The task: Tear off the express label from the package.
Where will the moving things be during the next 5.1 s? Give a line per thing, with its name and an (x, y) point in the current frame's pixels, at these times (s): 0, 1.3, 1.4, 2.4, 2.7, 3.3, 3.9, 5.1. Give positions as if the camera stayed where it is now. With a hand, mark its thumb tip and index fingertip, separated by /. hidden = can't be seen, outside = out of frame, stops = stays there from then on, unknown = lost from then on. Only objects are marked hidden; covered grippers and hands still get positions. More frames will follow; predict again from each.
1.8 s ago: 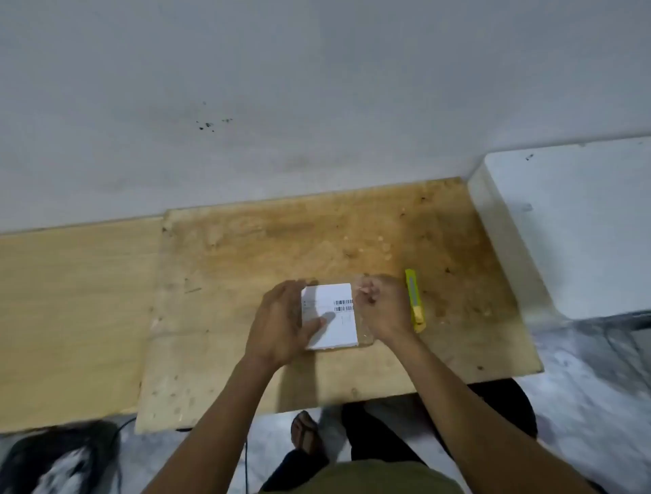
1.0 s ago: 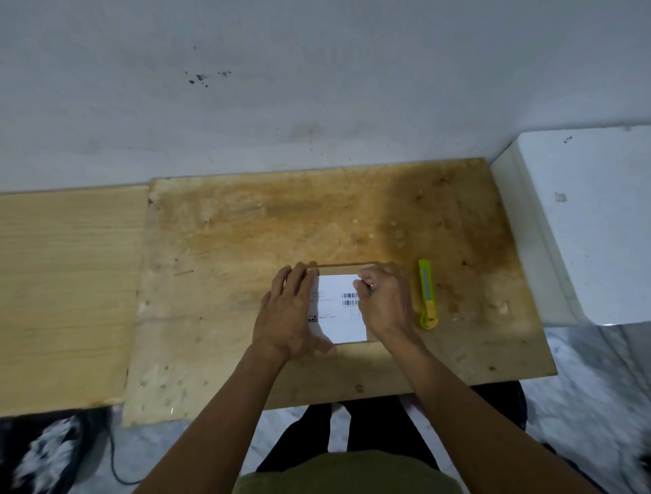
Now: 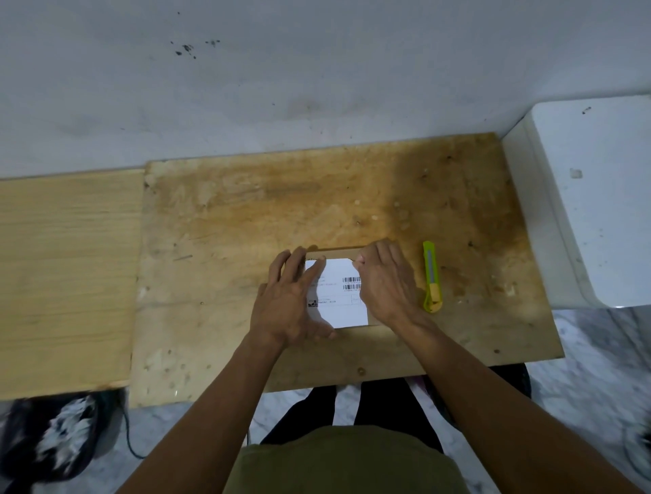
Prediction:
white shipping label: (338, 292) (338, 293) (338, 294) (336, 302) (336, 302) (336, 297) (337, 298) (337, 313)
left hand: (338, 334)/(318, 256) (339, 333)/(312, 253) (340, 333)/(306, 251) (325, 338)/(297, 251) (323, 337)/(299, 250) (315, 337)/(297, 250) stops
right hand: (361, 263)/(365, 263) (353, 267)/(353, 260) (352, 266)/(350, 259) (353, 281)/(352, 284) (346, 279)/(353, 286) (354, 264)/(350, 259) (364, 270)/(357, 277) (360, 301)/(363, 310)

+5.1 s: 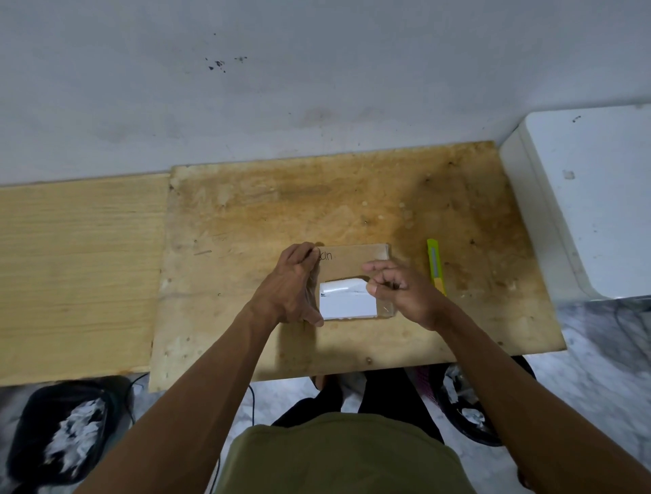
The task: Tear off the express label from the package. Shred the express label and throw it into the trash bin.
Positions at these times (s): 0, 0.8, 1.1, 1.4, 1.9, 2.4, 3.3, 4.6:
white shipping label: (347, 299) (347, 299) (347, 306) (346, 310) (349, 317) (364, 306) (362, 312) (426, 357)
left hand: (326, 323)/(312, 243) (323, 330)/(310, 249) (321, 328)/(310, 249) (320, 331)/(312, 254) (320, 336)/(313, 265) (326, 337)/(316, 271) (322, 335)/(317, 266) (425, 351)/(421, 344)
right hand: (368, 288)/(371, 297) (369, 280)/(373, 293) (370, 298)/(371, 308) (369, 305)/(367, 313) (374, 312)/(375, 323) (398, 295)/(395, 311) (385, 325)/(387, 320) (442, 356)/(434, 344)

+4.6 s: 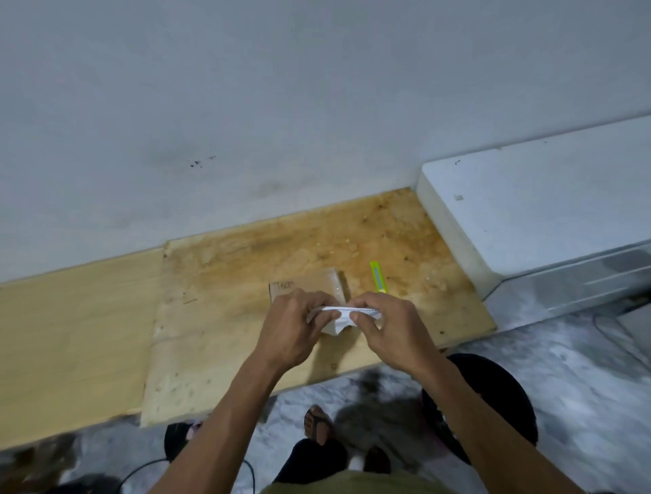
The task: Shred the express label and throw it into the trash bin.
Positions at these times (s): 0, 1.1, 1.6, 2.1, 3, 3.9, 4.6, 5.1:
white shipping label: (343, 316) (434, 432) (430, 360) (540, 394) outside (611, 400) (618, 396) (636, 390)
left hand: (338, 308)/(339, 308) (425, 405)/(429, 415) (429, 328)/(429, 330) (547, 370)/(547, 374) outside (606, 382)/(607, 374) (619, 368)/(618, 377) (630, 358)/(639, 365)
right hand: (353, 313)/(349, 307) (463, 425)/(446, 451) (599, 464)/(584, 476) (585, 392)/(576, 395) outside (633, 396)/(627, 394) (648, 374)/(634, 377) outside/(649, 385)

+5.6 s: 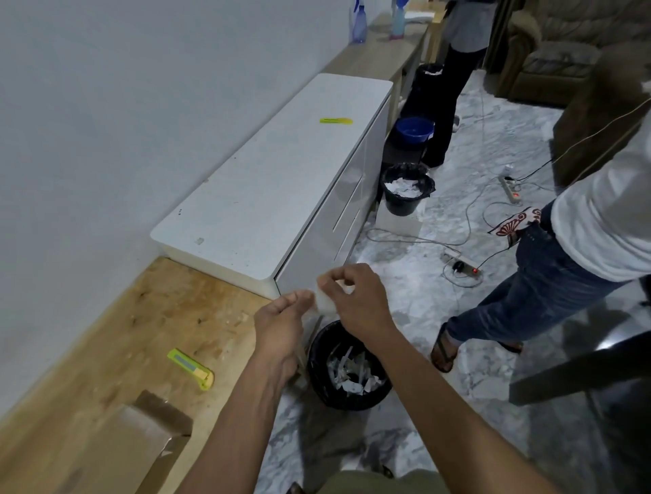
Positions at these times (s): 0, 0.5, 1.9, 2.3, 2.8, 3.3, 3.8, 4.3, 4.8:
white shipping label: (324, 301) (321, 326) (363, 288) (365, 303) (370, 318) hidden hidden hidden hidden
left hand: (312, 296)/(312, 295) (321, 311)/(316, 306) (357, 291)/(352, 289) (361, 306)/(356, 303) (345, 309)/(337, 312) (336, 312)/(328, 314) (338, 304)/(330, 308) (299, 345)/(296, 351) outside
right hand: (321, 277)/(323, 281) (318, 291)/(322, 296) (378, 286)/(375, 289) (375, 302)/(376, 306) (374, 304)/(377, 310) (363, 308)/(373, 306) (383, 301)/(393, 302) (335, 330)/(335, 327) (216, 470)/(215, 471)

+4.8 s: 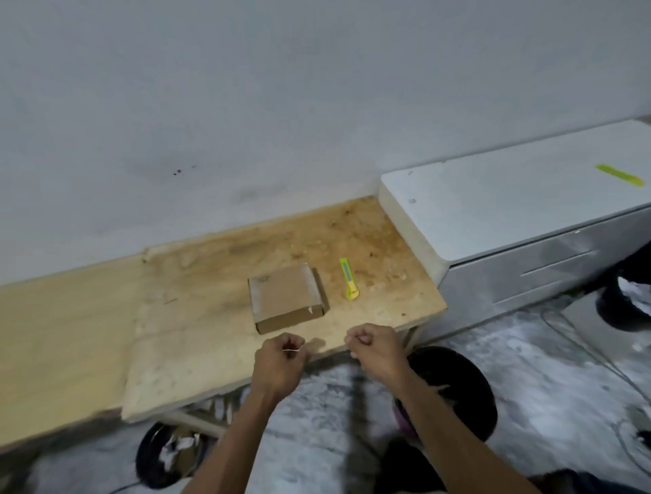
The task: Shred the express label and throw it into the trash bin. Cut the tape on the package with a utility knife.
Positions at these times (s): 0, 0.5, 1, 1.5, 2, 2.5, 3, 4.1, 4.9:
yellow-green utility knife: (349, 278) (349, 278) (346, 270) (342, 272) (328, 272) (326, 273) (328, 271) (315, 269) (314, 268)
left hand: (311, 347)/(306, 349) (301, 302)/(285, 285) (310, 307)/(290, 259) (308, 307)/(291, 259) (306, 302)/(287, 259) (307, 302)/(286, 259) (309, 298)/(287, 259) (305, 296)/(287, 258) (302, 308)/(286, 259)
right hand: (347, 339)/(345, 339) (350, 286)/(348, 286) (344, 270)/(351, 264) (344, 274)/(342, 270) (318, 269)/(321, 262) (325, 270)/(320, 272) (326, 266)/(324, 271) (316, 267)/(313, 250) (315, 269)/(313, 250)

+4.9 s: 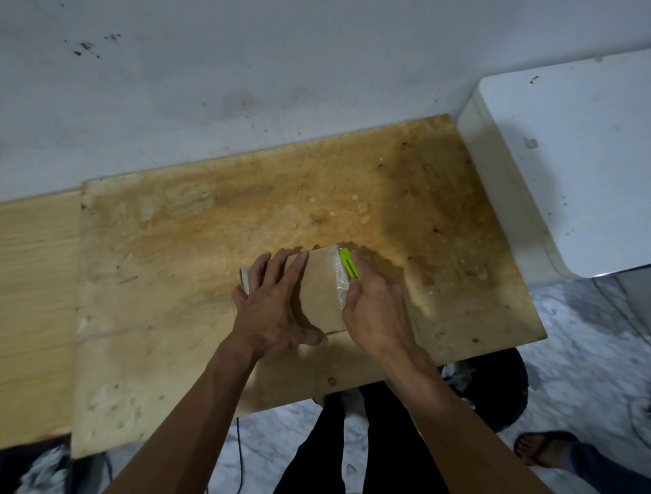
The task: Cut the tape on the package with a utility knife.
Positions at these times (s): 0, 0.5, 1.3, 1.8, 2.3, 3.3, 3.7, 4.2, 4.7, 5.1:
brown cardboard box: (299, 295) (299, 296) (299, 296) (301, 296) (301, 297) (301, 296) (301, 296) (295, 303) (300, 281) (310, 293)
yellow-green utility knife: (349, 265) (348, 265) (354, 291) (358, 310) (364, 331) (371, 240) (312, 222) (318, 233) (359, 263) (367, 286)
left hand: (327, 342)/(303, 247) (326, 341)/(304, 247) (326, 342)/(304, 248) (326, 341)/(304, 249) (327, 342)/(304, 250) (318, 341)/(305, 248) (327, 339)/(275, 265) (286, 307)/(261, 341) (306, 303)/(270, 288) (322, 316)/(279, 289)
right hand: (355, 281)/(352, 241) (353, 285)/(350, 243) (365, 312)/(357, 267) (375, 332)/(362, 285) (366, 369)/(368, 308) (364, 247)/(372, 254) (303, 255)/(328, 252) (313, 269)/(327, 263) (334, 293)/(352, 299) (336, 310)/(354, 321)

